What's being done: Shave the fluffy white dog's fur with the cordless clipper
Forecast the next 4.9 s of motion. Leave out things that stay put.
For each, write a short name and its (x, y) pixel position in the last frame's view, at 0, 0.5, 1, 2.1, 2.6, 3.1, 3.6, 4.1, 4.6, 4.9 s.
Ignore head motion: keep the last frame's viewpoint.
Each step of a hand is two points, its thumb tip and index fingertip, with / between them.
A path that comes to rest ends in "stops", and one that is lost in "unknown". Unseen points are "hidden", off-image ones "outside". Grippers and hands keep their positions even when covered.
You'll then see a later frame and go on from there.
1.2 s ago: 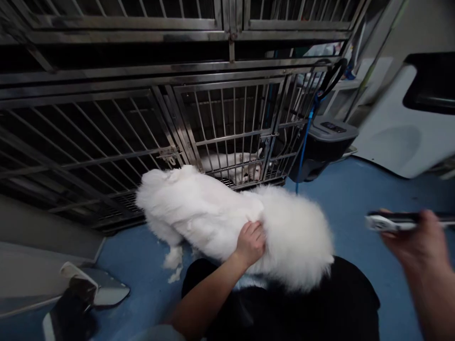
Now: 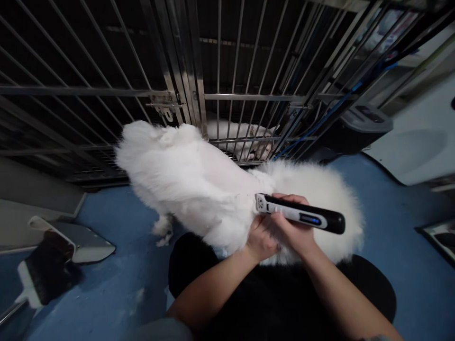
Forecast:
black and white cordless clipper: (299, 213) (313, 211) (304, 202) (279, 188) (275, 188) (286, 189) (281, 194) (286, 193) (287, 189) (284, 212)
left hand: (281, 235)/(284, 225) (284, 232)/(289, 219) (286, 230)/(286, 226) (247, 208)/(235, 179) (263, 238)/(254, 217) (269, 238)/(271, 227) (263, 246)/(264, 227) (241, 212)/(232, 195) (246, 217)/(238, 201) (238, 237)/(233, 214)
right hand: (276, 210)/(288, 200) (279, 209)/(290, 198) (285, 208)/(287, 193) (257, 198)/(262, 184) (255, 194)/(261, 183) (264, 193)/(274, 182) (258, 202)/(268, 189) (261, 198)/(273, 185) (264, 196)/(274, 184) (264, 224)/(267, 206)

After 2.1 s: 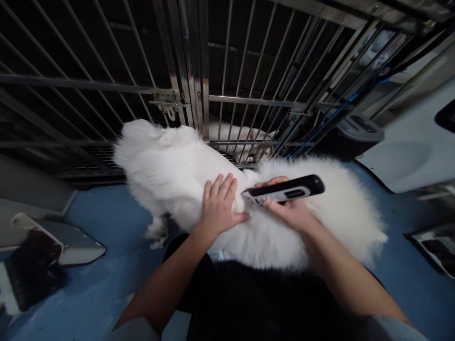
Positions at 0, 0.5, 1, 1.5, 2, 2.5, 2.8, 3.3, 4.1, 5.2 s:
black and white cordless clipper: (283, 191) (279, 190) (290, 192) (284, 197) (289, 196) (290, 192) (287, 215) (267, 210) (252, 182) (281, 169)
left hand: (247, 210)/(237, 180) (263, 241)/(255, 219) (269, 241)/(271, 230) (264, 249)/(264, 230) (241, 214)/(233, 197) (247, 220)/(239, 203) (241, 239)/(236, 215) (246, 220)/(231, 192) (241, 217)/(222, 193) (263, 195)/(261, 196)
right hand: (261, 200)/(266, 187) (259, 196)/(265, 185) (267, 196)/(277, 185) (262, 204)/(271, 192) (265, 200)/(276, 188) (267, 198)/(277, 187) (267, 226)/(270, 209) (249, 219)/(254, 204) (235, 197)/(240, 183) (272, 179)/(268, 172)

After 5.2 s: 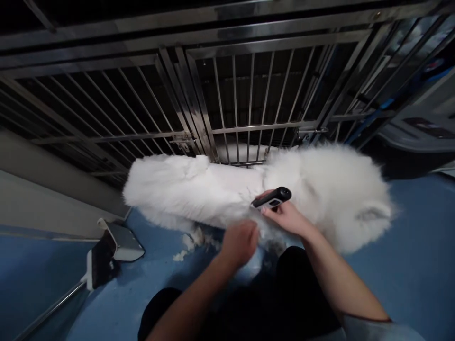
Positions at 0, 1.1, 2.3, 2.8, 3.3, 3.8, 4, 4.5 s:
black and white cordless clipper: (271, 199) (256, 168) (242, 171) (257, 166) (262, 162) (249, 155) (239, 159) (251, 156)
left hand: (256, 225)/(257, 224) (253, 168)/(253, 167) (210, 164)/(215, 170) unknown
right hand: (259, 211)/(259, 201) (243, 172)/(248, 171) (228, 172)/(235, 167) (245, 162)/(251, 166) (244, 166)/(247, 167) (236, 157)/(238, 157) (227, 162)/(230, 161) (233, 157)/(239, 159)

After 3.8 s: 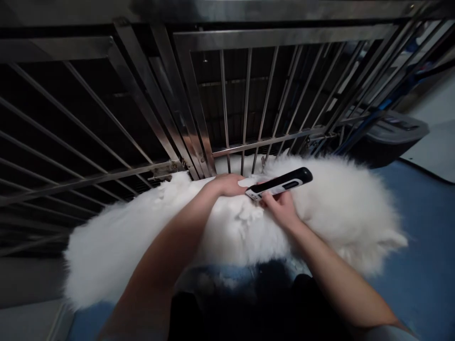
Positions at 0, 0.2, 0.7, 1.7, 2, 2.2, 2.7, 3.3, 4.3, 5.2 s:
black and white cordless clipper: (279, 184) (267, 191) (279, 183) (260, 189) (253, 192) (258, 188) (245, 196) (253, 193) (252, 184) (253, 197)
right hand: (263, 190)/(259, 186) (254, 200)/(251, 193) (256, 190)/(258, 186) (242, 197)/(246, 191) (240, 198)/(248, 193) (244, 194)/(251, 192) (236, 204)/(244, 195) (231, 201)/(239, 198) (235, 199)/(241, 189) (241, 208)/(242, 197)

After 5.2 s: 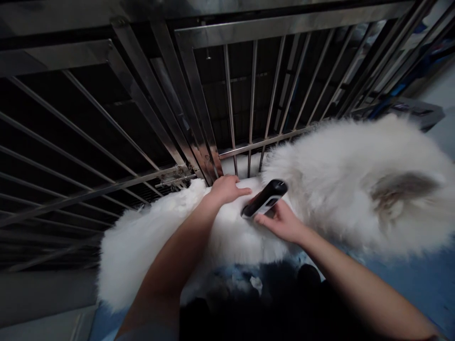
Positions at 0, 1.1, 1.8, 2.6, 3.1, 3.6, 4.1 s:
black and white cordless clipper: (264, 199) (267, 209) (263, 218) (260, 201) (271, 193) (267, 193) (254, 189)
left hand: (252, 190)/(240, 185) (252, 189)/(240, 183) (252, 189)/(239, 184) (243, 196)/(233, 183) (245, 191)/(231, 184) stops
right hand: (253, 211)/(253, 199) (255, 218)/(255, 208) (250, 227)/(250, 214) (243, 210)/(246, 202) (247, 204)/(252, 199) (245, 202)/(252, 198) (241, 202)/(247, 190)

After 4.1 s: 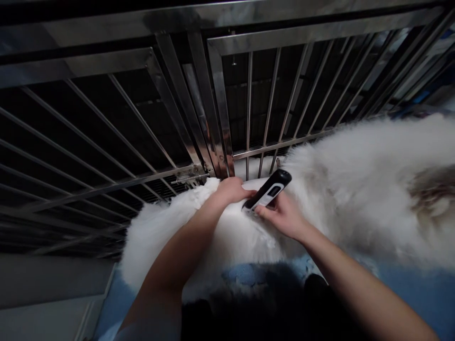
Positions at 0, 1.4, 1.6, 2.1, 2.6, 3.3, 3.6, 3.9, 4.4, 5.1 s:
black and white cordless clipper: (267, 191) (263, 205) (280, 193) (281, 204) (279, 205) (276, 210) (275, 210) (282, 203) (278, 212) (292, 203)
left hand: (258, 192)/(244, 191) (258, 189)/(241, 190) (259, 189)/(243, 188) (264, 201)/(254, 186) (266, 200)/(253, 187) (265, 200)/(252, 186) (266, 200)/(252, 188) (266, 199)/(252, 186) (265, 197)/(252, 186) (265, 197)/(259, 182)
right hand: (254, 203)/(259, 192) (251, 216)/(258, 207) (261, 205)/(269, 200) (263, 211)/(265, 205) (261, 214)/(263, 207) (261, 217)/(263, 207) (260, 218)/(262, 209) (263, 215)/(265, 206) (265, 222)/(265, 210) (276, 215)/(276, 204)

